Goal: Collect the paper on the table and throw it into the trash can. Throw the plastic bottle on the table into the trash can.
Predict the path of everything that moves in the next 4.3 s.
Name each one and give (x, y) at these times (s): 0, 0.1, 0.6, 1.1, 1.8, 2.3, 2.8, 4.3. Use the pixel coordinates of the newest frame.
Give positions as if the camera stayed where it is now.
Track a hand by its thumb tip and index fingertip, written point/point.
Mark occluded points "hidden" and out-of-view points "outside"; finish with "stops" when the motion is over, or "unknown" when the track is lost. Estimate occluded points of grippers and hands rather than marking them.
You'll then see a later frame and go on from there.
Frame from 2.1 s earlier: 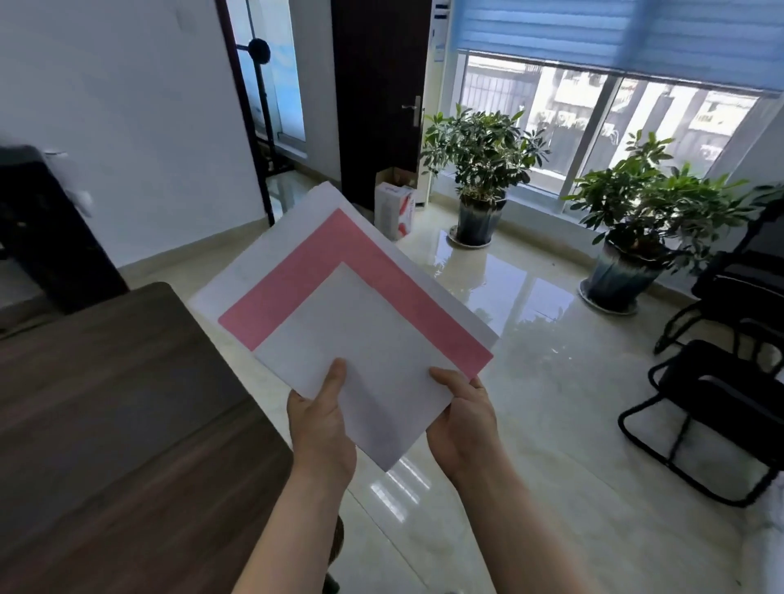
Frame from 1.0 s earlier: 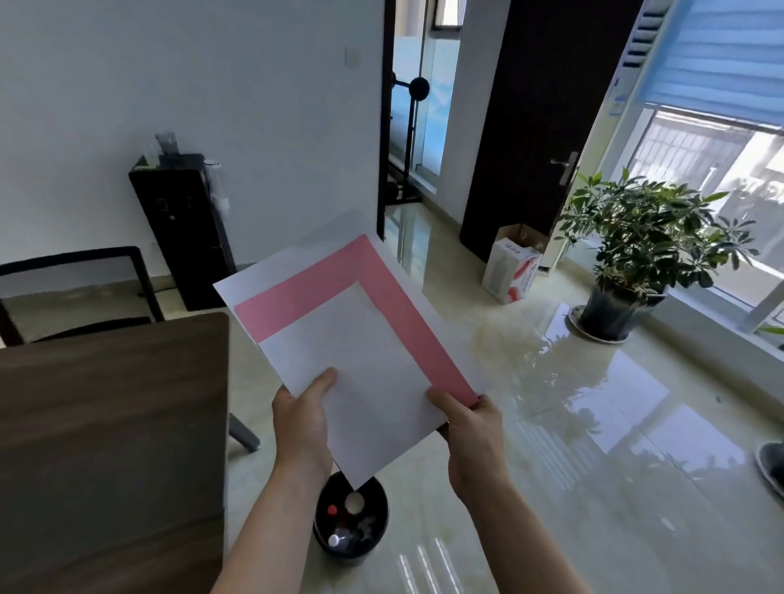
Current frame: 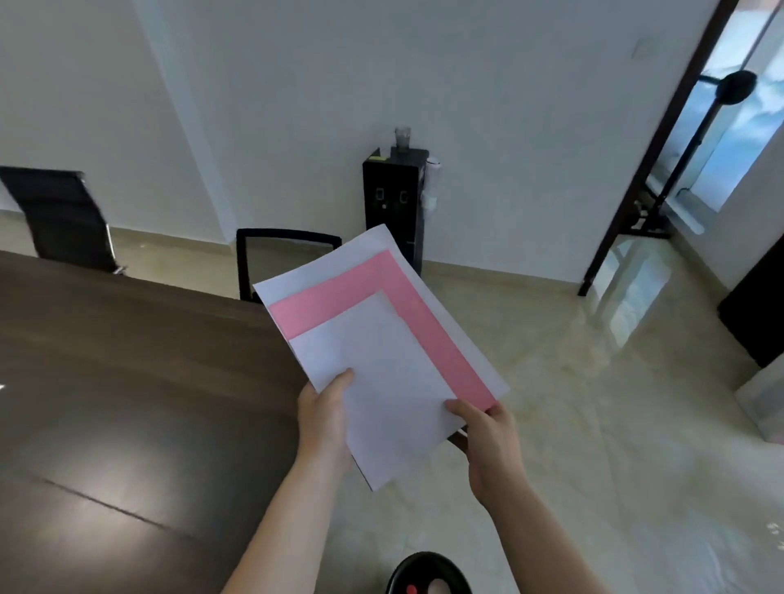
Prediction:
stack of white and pink paper sheets: (377, 349) (373, 344) (307, 353) (282, 344) (314, 335) (323, 365) (322, 359) hidden
left hand: (354, 372)/(351, 361) (349, 366)/(344, 358) (288, 394)/(290, 378) (273, 380)/(264, 368) (308, 365)/(297, 360) (319, 397)/(307, 399) (290, 394)/(270, 402) unknown
right hand: (448, 406)/(449, 387) (443, 394)/(443, 374) (380, 375)/(374, 356) (339, 352)/(341, 343) (360, 333)/(359, 329) (369, 360)/(371, 354) (353, 361)/(357, 341) unknown

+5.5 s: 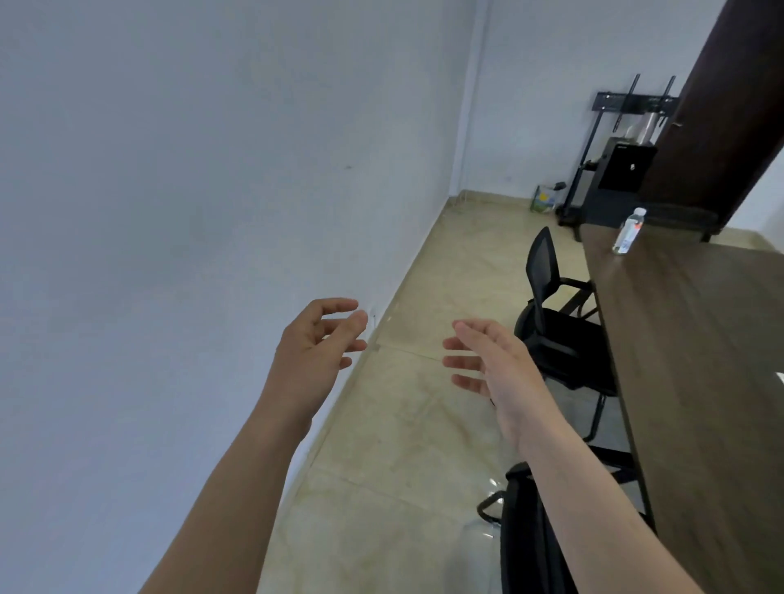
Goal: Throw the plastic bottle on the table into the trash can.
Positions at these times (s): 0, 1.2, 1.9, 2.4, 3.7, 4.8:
clear plastic bottle with white cap: (628, 231) (628, 231) (628, 231) (628, 231) (631, 231) (602, 258)
left hand: (358, 312)/(359, 305) (440, 187)/(443, 187) (463, 167)/(467, 167) (524, 157)/(527, 158) (637, 216)/(647, 212) (630, 221)/(642, 220)
right hand: (458, 328)/(451, 329) (483, 208)/(479, 212) (500, 180)/(495, 182) (557, 173)/(553, 176) (627, 208)/(631, 210) (601, 229)/(612, 246)

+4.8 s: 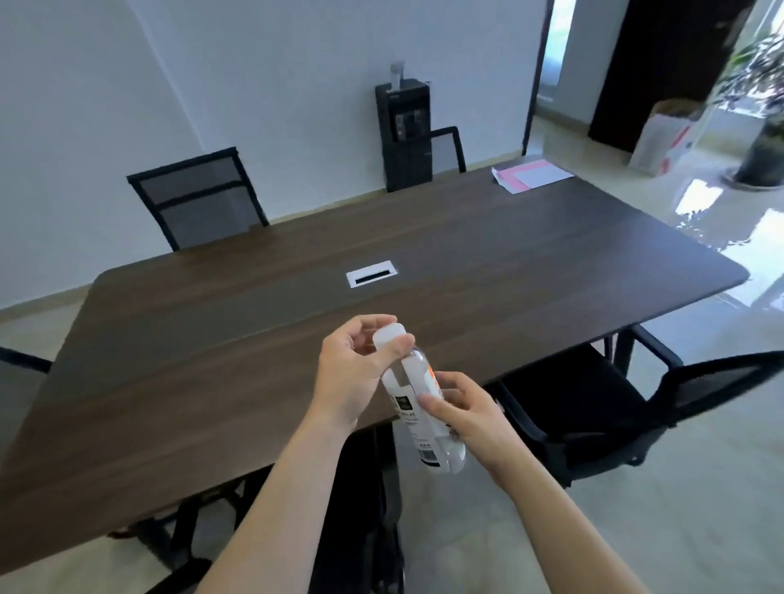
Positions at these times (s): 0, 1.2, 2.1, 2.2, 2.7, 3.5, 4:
clear plastic bottle with white cap: (420, 402) outside outside outside outside outside (734, 140)
left hand: (410, 342)/(397, 326) outside outside outside outside outside (749, 121)/(731, 120)
right hand: (419, 396)/(423, 379) outside outside outside outside outside (752, 120)/(745, 122)

